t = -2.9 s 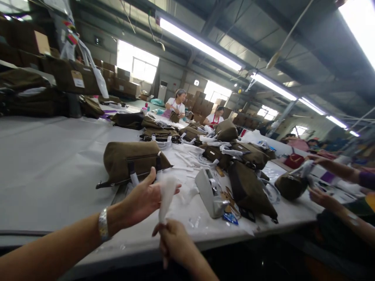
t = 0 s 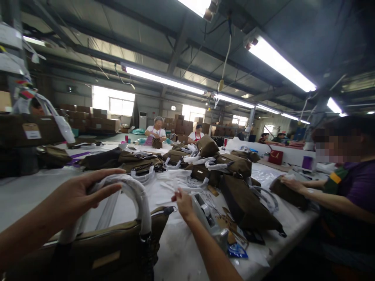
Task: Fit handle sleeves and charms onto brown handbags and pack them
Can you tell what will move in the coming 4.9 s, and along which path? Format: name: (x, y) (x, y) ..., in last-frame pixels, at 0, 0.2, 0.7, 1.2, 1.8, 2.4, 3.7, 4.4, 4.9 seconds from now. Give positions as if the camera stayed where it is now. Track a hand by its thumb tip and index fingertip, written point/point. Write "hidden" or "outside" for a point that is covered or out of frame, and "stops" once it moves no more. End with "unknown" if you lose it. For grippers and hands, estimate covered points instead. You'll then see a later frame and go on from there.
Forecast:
brown handbag: (100, 251) (97, 257) outside outside outside outside outside (113, 251) (121, 239)
white wrapping strip: (170, 188) (171, 190) (120, 270) (129, 239) (140, 190) (132, 191) (116, 217) (120, 182) (132, 185)
left hand: (125, 184)/(123, 173) (123, 186)/(127, 177) (126, 209)/(133, 199) (118, 191)/(120, 205) (137, 179)/(138, 184) (124, 193)/(130, 185) (102, 220)/(96, 252) (103, 183)/(109, 181) (118, 222)/(138, 218)
right hand: (176, 190)/(175, 192) (181, 186)/(173, 195) (121, 217)/(107, 235) (111, 218)/(105, 227) (136, 207)/(128, 201) (128, 192)/(125, 203) (142, 224)/(143, 201) (181, 231)/(178, 225) (182, 239)/(177, 235)

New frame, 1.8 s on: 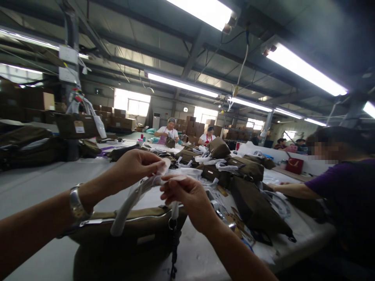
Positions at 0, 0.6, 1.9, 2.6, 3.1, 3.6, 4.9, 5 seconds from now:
brown handbag: (130, 244) (130, 245) (129, 247) (147, 215) (154, 206) (151, 209) (144, 210) (148, 213)
white wrapping strip: (167, 173) (162, 173) (152, 189) (148, 169) (160, 171) (160, 172) (149, 166) (146, 167)
left hand: (168, 164)/(166, 169) (160, 172)/(162, 168) (148, 186)/(141, 209) (139, 167)/(142, 166) (147, 198)/(164, 195) (172, 215)/(180, 206) (157, 217)/(165, 195) (157, 217)/(166, 199)
right hand: (169, 181)/(163, 177) (163, 172)/(159, 180) (167, 200)/(167, 184) (192, 217)/(190, 212) (193, 225)/(188, 221) (186, 224)/(182, 223) (179, 190)/(175, 193) (181, 198)/(177, 198)

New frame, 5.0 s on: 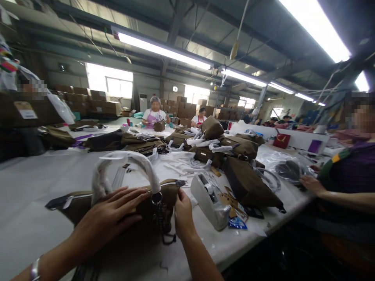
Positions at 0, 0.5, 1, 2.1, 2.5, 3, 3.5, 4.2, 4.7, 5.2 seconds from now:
brown handbag: (126, 215) (152, 190) (152, 190) (135, 224) (128, 227) (137, 218) stops
white wrapping strip: (117, 157) (171, 143) hidden (99, 165) (116, 167) (130, 156) stops
leopard-print flower charm: hidden (168, 190) (168, 190) (168, 190) (175, 217) (171, 214) (160, 229) (159, 227) (145, 231) (137, 248)
left hand: (140, 215)/(150, 193) (149, 213)/(151, 203) (165, 233)/(160, 247) unknown
right hand: (170, 188)/(166, 187) (188, 215)/(188, 210) (178, 229)/(171, 221) (182, 222)/(177, 219) (195, 233)/(183, 223) (173, 217)/(178, 207) (170, 226)/(168, 244) (209, 192)/(193, 194) (185, 254)/(185, 227) (165, 235)/(162, 227)

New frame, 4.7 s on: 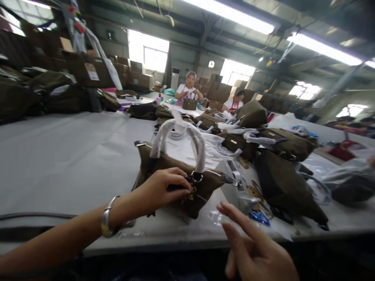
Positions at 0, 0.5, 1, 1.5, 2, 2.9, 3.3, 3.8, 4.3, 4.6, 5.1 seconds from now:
leopard-print flower charm: (189, 191) (186, 200) (183, 191) (183, 188) (191, 202) (194, 204) (194, 193) (192, 200) (194, 197) stops
left hand: (189, 193)/(192, 194) (193, 200)/(197, 195) (184, 191)/(195, 174) (183, 188)/(195, 176) (197, 199)/(203, 199) (197, 194)/(203, 193) (194, 185)/(196, 173) (191, 187)/(195, 179) stops
right hand: (220, 223)/(219, 201) (199, 201)/(196, 194) (202, 200)/(200, 196) (203, 204)/(199, 200) (196, 200)/(188, 206) (202, 200)/(196, 197) (212, 194)/(205, 193) (200, 199)/(191, 199) (215, 195)/(206, 189) (212, 194)/(204, 188) (212, 194)/(203, 187)

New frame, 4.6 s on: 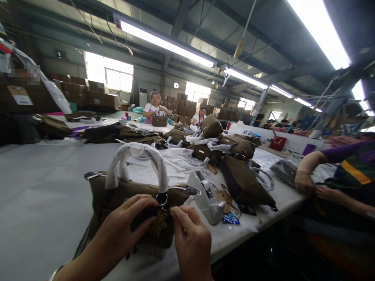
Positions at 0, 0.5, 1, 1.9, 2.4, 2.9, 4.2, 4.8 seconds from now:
leopard-print flower charm: (159, 222) (159, 221) (160, 219) (153, 227) (152, 228) (149, 231) (155, 223) (163, 226)
left hand: (154, 215)/(158, 206) (152, 214)/(157, 205) (151, 213)/(156, 206) (144, 214)/(151, 204) (145, 216)/(152, 207) (143, 218)/(153, 211) (149, 216)/(160, 208) (147, 211)/(152, 203)
right hand: (177, 212)/(170, 208) (177, 212)/(169, 208) (178, 209)/(167, 205) (168, 218)/(161, 219) (167, 220)/(161, 224) (162, 220)/(156, 223) (159, 221)/(156, 212) (164, 215)/(160, 222)

